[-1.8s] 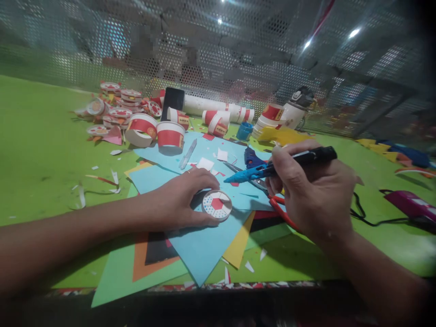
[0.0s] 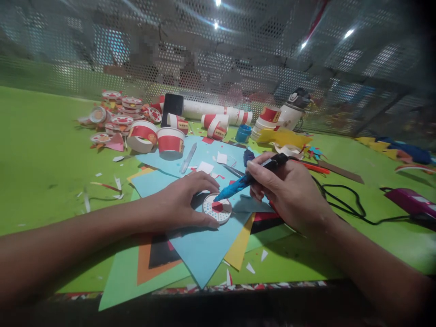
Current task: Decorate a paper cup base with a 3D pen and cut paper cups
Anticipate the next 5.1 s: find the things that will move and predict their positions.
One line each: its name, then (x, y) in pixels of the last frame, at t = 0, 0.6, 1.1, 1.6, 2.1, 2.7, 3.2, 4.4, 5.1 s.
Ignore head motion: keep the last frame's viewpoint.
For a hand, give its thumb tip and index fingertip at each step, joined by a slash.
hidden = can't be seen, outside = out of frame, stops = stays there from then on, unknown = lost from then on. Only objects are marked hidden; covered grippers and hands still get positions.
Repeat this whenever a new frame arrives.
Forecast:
blue and black pen: (250, 178) (247, 181) (244, 182) (242, 183) (241, 184) (243, 187) (265, 174) (261, 179) (246, 180)
right hand: (248, 163)/(250, 172) (241, 166)/(248, 177) (236, 172)/(244, 181) (232, 174)/(242, 180) (232, 175)/(241, 183) (235, 177)/(246, 186) (263, 154)/(272, 171) (259, 155)/(262, 172) (242, 177)/(244, 182)

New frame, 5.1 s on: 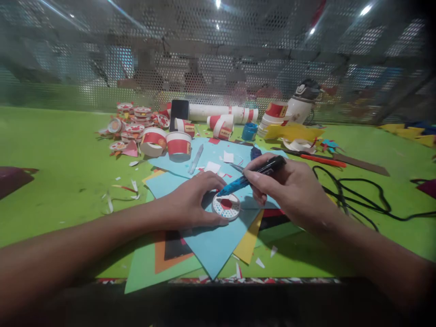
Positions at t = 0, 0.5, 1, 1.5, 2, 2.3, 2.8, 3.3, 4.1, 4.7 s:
right hand: (245, 174)/(248, 179) (245, 177)/(246, 181) (245, 176)/(244, 180) (243, 177)/(244, 182) (243, 178)/(243, 182) (241, 177)/(244, 182) (241, 178)/(244, 182) (235, 182)/(242, 186) (241, 174)/(255, 186) (243, 174)/(251, 185)

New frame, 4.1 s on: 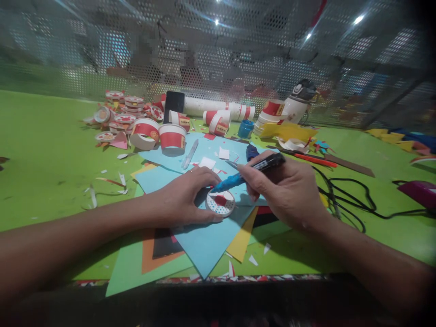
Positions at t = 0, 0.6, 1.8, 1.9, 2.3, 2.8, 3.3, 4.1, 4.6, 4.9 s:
blue and black pen: (247, 175) (249, 175) (244, 176) (244, 177) (246, 175) (253, 172) (247, 176) (245, 181) (263, 173) (259, 175)
right hand: (238, 169)/(252, 182) (240, 169)/(248, 181) (234, 170)/(251, 192) (234, 171)/(251, 192) (238, 166)/(253, 189) (244, 164)/(255, 184) (237, 171)/(245, 182) (233, 180)/(249, 191) (252, 162)/(267, 185) (247, 165)/(252, 177)

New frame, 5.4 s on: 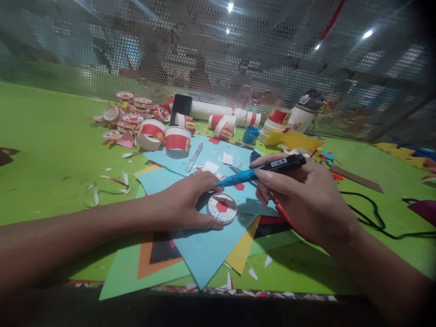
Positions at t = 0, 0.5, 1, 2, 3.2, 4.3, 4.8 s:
blue and black pen: (260, 172) (252, 183) (250, 185) (248, 187) (252, 186) (249, 189) (264, 181)
right hand: (257, 171)/(254, 169) (245, 180)/(248, 188) (242, 183)/(245, 190) (240, 186)/(243, 192) (244, 184)/(246, 188) (237, 189)/(241, 192) (251, 176)/(254, 186)

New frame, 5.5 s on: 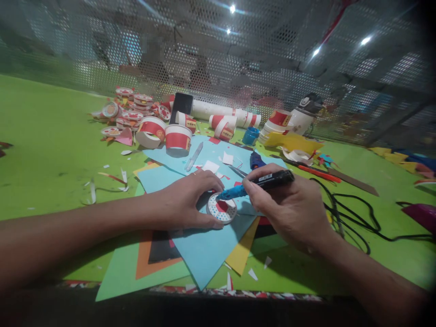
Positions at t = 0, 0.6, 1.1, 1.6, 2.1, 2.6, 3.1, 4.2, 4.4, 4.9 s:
right hand: (246, 184)/(248, 189) (240, 183)/(245, 189) (240, 179)/(249, 192) (241, 181)/(249, 193) (253, 177)/(255, 188) (244, 181)/(250, 191) (245, 184)/(249, 195) (238, 187)/(245, 196) (238, 187)/(245, 198) (250, 177)/(257, 194)

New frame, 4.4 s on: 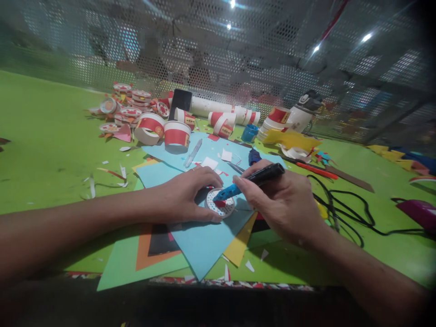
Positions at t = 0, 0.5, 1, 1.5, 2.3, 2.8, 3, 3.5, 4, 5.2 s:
blue and black pen: (249, 183) (257, 178) (250, 181) (250, 181) (259, 175) (291, 153) (280, 154) (282, 145) (326, 116) (260, 113)
left hand: (222, 220)/(222, 195) (222, 220)/(222, 194) (221, 221)/(223, 194) (220, 220)/(222, 194) (222, 219)/(220, 193) (221, 218)/(220, 192) (220, 218)/(218, 194) (219, 216)/(226, 187) (221, 217)/(224, 194) (213, 214)/(224, 194)
right hand: (235, 181)/(243, 193) (247, 172)/(254, 189) (239, 176)/(245, 187) (238, 175)/(246, 190) (251, 166)/(260, 182) (287, 138)/(291, 162) (282, 134)/(284, 157) (284, 127)/(280, 138) (329, 101)/(323, 104) (253, 117)/(257, 114)

